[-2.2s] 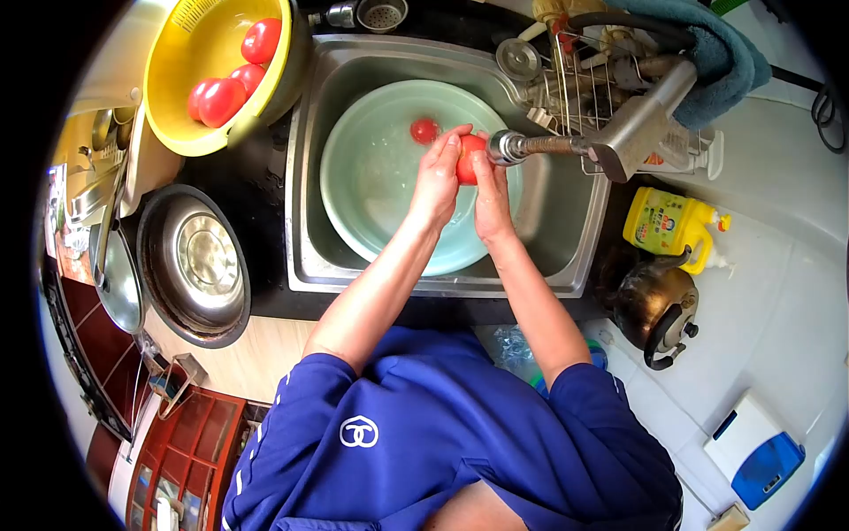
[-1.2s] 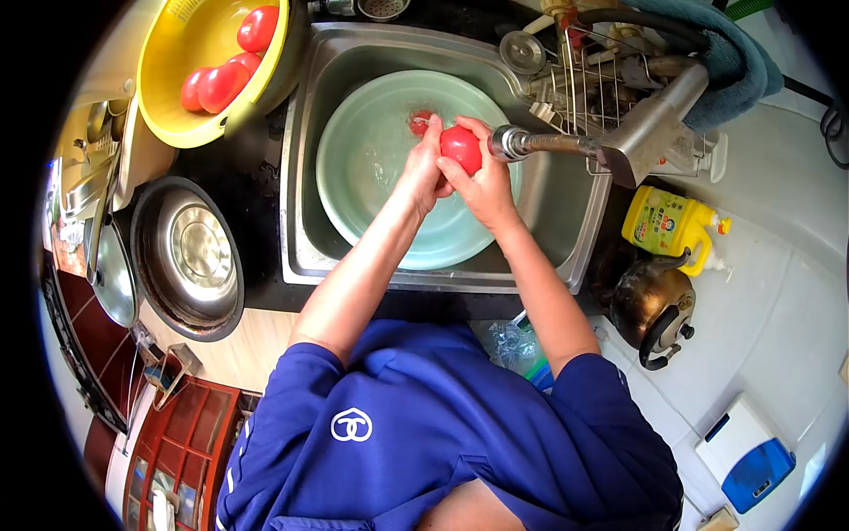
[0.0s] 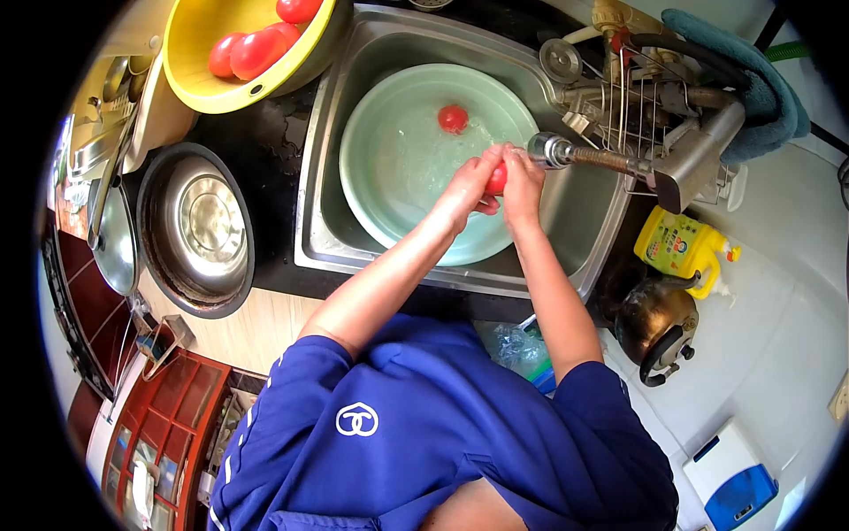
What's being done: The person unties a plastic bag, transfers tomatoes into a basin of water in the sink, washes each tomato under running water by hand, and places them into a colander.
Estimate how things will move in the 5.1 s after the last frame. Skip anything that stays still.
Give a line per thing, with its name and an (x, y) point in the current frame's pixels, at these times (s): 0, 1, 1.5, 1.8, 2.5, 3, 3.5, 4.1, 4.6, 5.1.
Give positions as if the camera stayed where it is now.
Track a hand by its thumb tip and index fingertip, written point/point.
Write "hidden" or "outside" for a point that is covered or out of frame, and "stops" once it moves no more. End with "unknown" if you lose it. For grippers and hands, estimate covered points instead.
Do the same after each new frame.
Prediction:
red tomato: (494, 178) (250, 3) stops
red tomato: (452, 118) (462, 156) (508, 145) (531, 177) (522, 160) (512, 165) (507, 154) (515, 165) (512, 158) (517, 163)
left hand: (496, 149)/(502, 170) (268, 4)/outside (482, 111)/(479, 77) (533, 160)/(527, 124) (491, 125)/(527, 136) (481, 130)/(519, 156) (476, 118)/(512, 139) (484, 129)/(507, 160) (514, 137)/(511, 149) (521, 135)/(512, 137)
right hand: (503, 148)/(496, 150) (470, 141)/(459, 145) (538, 128)/(507, 118) (550, 154)/(533, 137) (511, 154)/(524, 139) (504, 159)/(511, 142) (511, 150)/(510, 133) (509, 156)/(520, 138) (529, 142)/(521, 137) (537, 134)/(522, 132)

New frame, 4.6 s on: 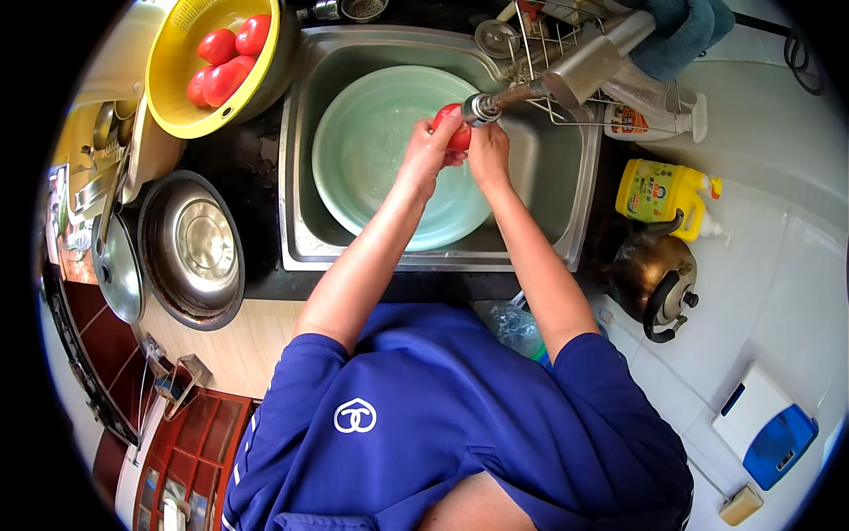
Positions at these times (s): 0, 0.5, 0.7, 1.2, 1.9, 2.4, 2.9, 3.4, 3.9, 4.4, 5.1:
red tomato: (452, 127) (454, 131) (439, 128) (437, 111) (453, 132) (448, 121) (458, 134) (450, 132) (377, 103) (213, 48) (225, 46)
left hand: (452, 109)/(457, 124) (459, 107)/(457, 114) (426, 101)/(448, 108) (440, 94)/(464, 114) (442, 103)/(453, 138) (434, 93)/(449, 121) (450, 102)/(471, 140) (459, 160)/(452, 111) (387, 134)/(357, 60) (217, 57)/(194, 26) (340, 198)/(335, 188)
right hand: (468, 111)/(464, 112) (476, 104)/(464, 106) (437, 140)/(461, 112) (446, 116)/(463, 100) (468, 106)/(459, 106) (443, 121)/(456, 105) (489, 108)/(467, 111) (472, 104)/(456, 97) (472, 132)/(461, 132) (452, 151)/(443, 150) (508, 168)/(519, 158)

